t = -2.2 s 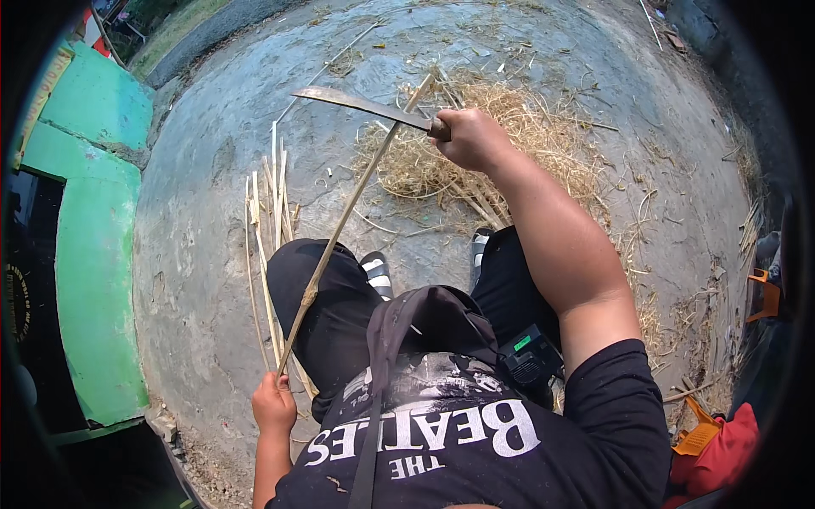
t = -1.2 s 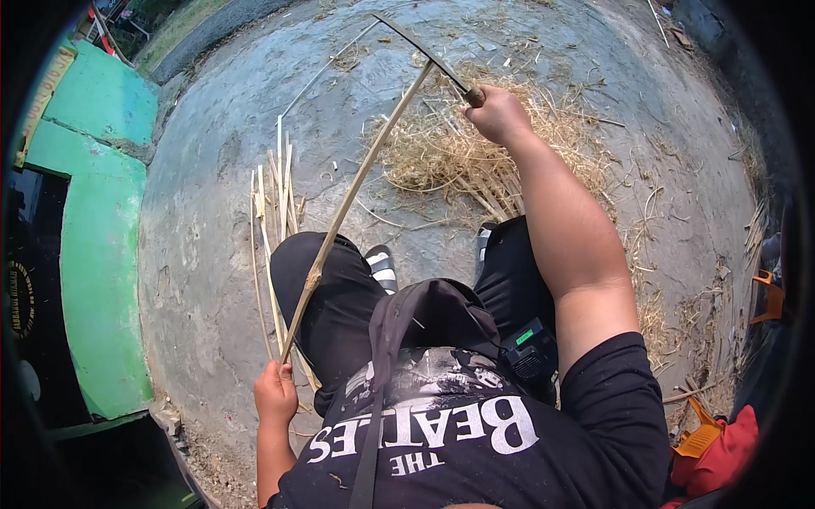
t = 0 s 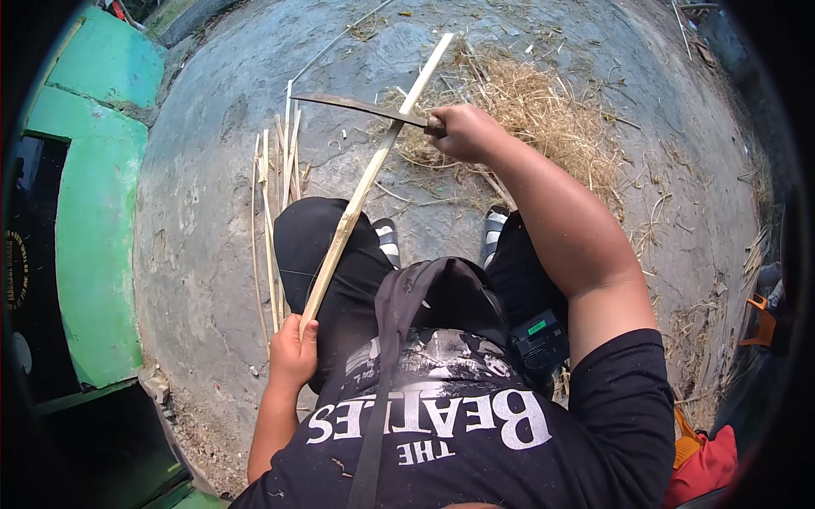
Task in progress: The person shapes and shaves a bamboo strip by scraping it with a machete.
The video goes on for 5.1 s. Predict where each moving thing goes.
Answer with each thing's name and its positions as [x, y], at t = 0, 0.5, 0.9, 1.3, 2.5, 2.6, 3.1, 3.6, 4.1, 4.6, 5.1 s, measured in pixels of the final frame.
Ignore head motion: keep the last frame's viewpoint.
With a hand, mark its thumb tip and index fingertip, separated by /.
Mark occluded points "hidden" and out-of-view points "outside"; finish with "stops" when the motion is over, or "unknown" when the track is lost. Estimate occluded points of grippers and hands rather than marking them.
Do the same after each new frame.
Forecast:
machete with wooden handle: [376, 111] [370, 101] [374, 98] [390, 76] [348, 199] [372, 103] [391, 75] [419, 35] [373, 108] [371, 100] [343, 159]
long bamboo strip: [364, 186] [365, 181] [367, 174] [367, 174] [364, 180] [363, 179] [365, 172] [344, 146] [357, 175] [365, 178] [367, 181]
left hand: [314, 321]/[307, 332] [315, 321]/[310, 331] [317, 321]/[310, 332] [317, 321]/[310, 332] [298, 331]/[298, 346] [298, 328]/[296, 343] [298, 320]/[297, 333] [293, 308]/[298, 323] [307, 327]/[305, 344] [311, 318]/[301, 339] [309, 318]/[300, 337]
right hand: [430, 142]/[433, 136] [428, 134]/[433, 128] [435, 128]/[438, 123] [436, 119]/[439, 117] [420, 159]/[420, 153] [436, 135]/[436, 128] [443, 118]/[443, 116] [452, 96]/[459, 95] [438, 137]/[432, 128] [430, 141]/[432, 133] [421, 160]/[419, 154]

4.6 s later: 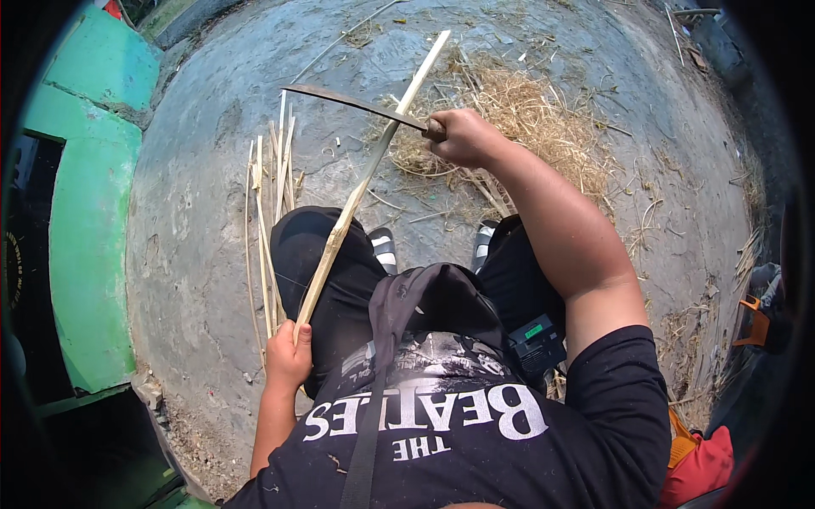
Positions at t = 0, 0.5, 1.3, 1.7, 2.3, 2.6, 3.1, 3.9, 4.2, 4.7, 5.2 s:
machete with wooden handle: [369, 108] [341, 166] [342, 158] [349, 138] [372, 97] [339, 204] [344, 183] [370, 103] [388, 96] [390, 86] [400, 74]
left hand: [308, 324]/[297, 344] [305, 324]/[296, 343] [308, 323]/[297, 342] [308, 323]/[296, 340] [306, 321]/[298, 340] [304, 323]/[297, 341] [304, 320]/[297, 337] [304, 326]/[296, 344] [296, 348]/[291, 362] [298, 342]/[293, 357] [300, 341]/[293, 355]
right hand: [427, 150]/[429, 142] [418, 169]/[416, 163] [424, 160]/[423, 155] [431, 149]/[431, 143] [434, 133]/[435, 132] [418, 154]/[417, 150] [424, 149]/[430, 144] [442, 130]/[445, 127] [450, 130]/[447, 126] [448, 118]/[453, 120] [453, 110]/[460, 112]

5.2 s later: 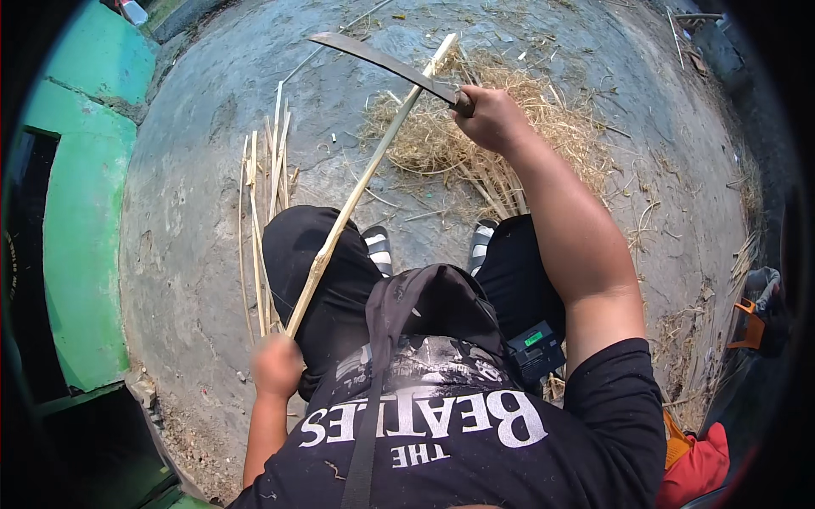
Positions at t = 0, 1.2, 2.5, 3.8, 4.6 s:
machete with wooden handle: [400, 69] [409, 61] [342, 159] [373, 104] [384, 77]
long bamboo strip: [362, 183] [369, 178] [342, 184] [353, 186] [353, 173]
right hand: [453, 107]/[461, 109] [472, 95]/[479, 96] [427, 158]/[427, 149] [445, 142]/[439, 137] [447, 114]/[453, 115]

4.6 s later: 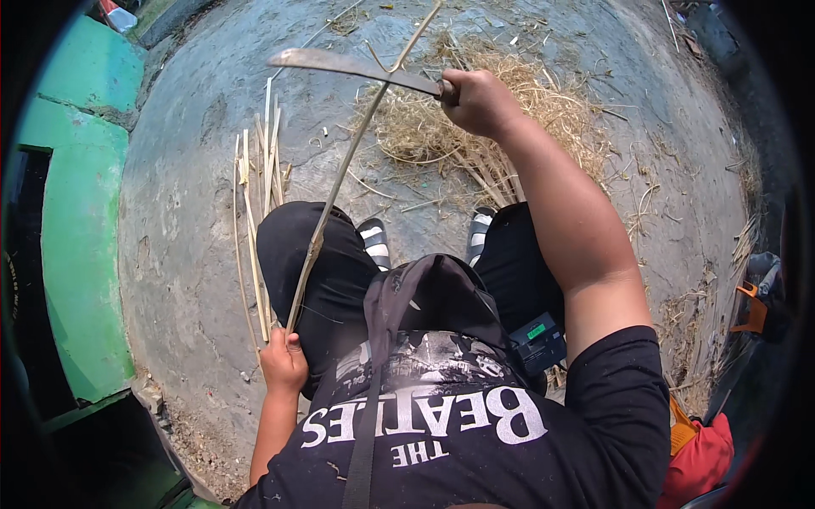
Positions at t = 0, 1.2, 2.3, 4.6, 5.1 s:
machete with wooden handle: [369, 70] [380, 90] [364, 97] [422, 77] [377, 70]
long bamboo strip: [344, 168] [349, 194] [338, 176] [322, 216] [321, 216]
left hand: [294, 332]/[290, 340] [281, 348]/[275, 356] [283, 337]/[285, 354] unknown
right hand: [435, 103]/[442, 104] [461, 94]/[464, 92] [440, 122]/[435, 117] [442, 111]/[437, 102] [438, 120]/[434, 106]

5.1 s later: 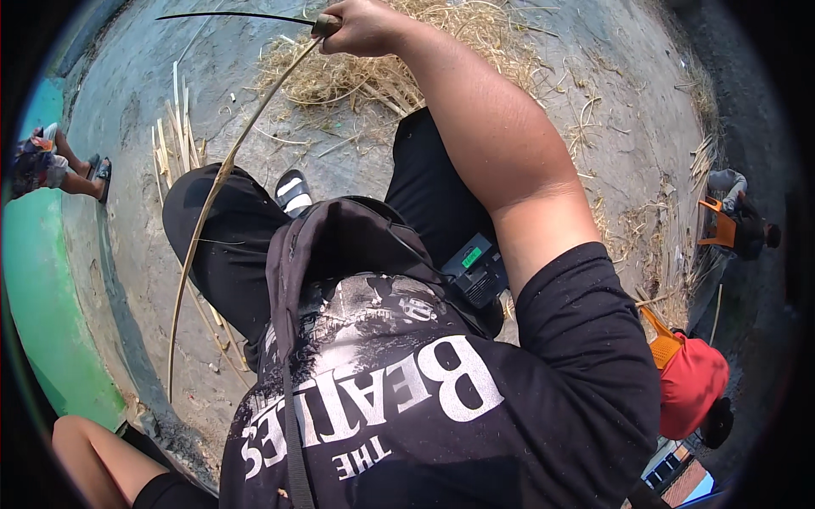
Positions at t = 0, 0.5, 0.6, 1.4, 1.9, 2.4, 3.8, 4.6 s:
machete with wooden handle: [255, 15] [252, 18] [254, 20] [261, 31] [267, 35] [259, 30] [238, 91] [239, 92]
long bamboo strip: [222, 176] [225, 174] [240, 145] [240, 164] [247, 166] [242, 175] [239, 163] [233, 153]
right hand: [325, 47]/[321, 36] [319, 53]/[314, 32] [322, 55]/[315, 34] [324, 70]/[320, 55] [330, 74]/[328, 62] [322, 68]/[325, 55] [323, 77]/[318, 66] [324, 69]/[323, 64]

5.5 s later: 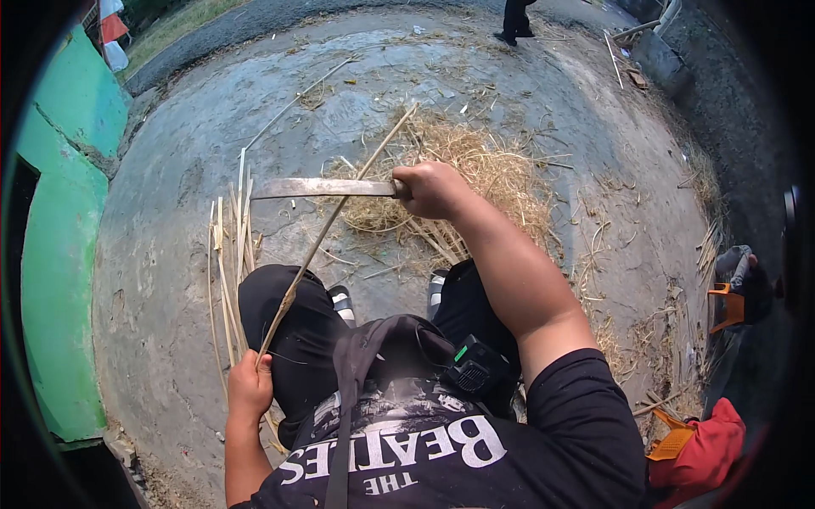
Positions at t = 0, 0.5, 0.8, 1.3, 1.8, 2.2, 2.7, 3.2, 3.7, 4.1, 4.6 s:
machete with wooden handle: [334, 187] [337, 185] [326, 197] [336, 171] [373, 135] [413, 109] [370, 128] [350, 158] [310, 207] [427, 103] [327, 186]
long bamboo strip: [316, 246] [313, 249] [310, 243] [309, 237] [312, 245] [316, 255] [315, 240] [312, 245] [314, 238] [308, 234] [302, 235]
right hand: [409, 189]/[410, 183] [411, 190]/[409, 185] [402, 202]/[400, 196] [401, 195]/[402, 192] [416, 178]/[414, 175] [433, 170]/[433, 164] [413, 181]/[409, 174] [408, 192]/[405, 185] [392, 206]/[392, 200] [431, 159]/[444, 154] [393, 198]/[397, 185]

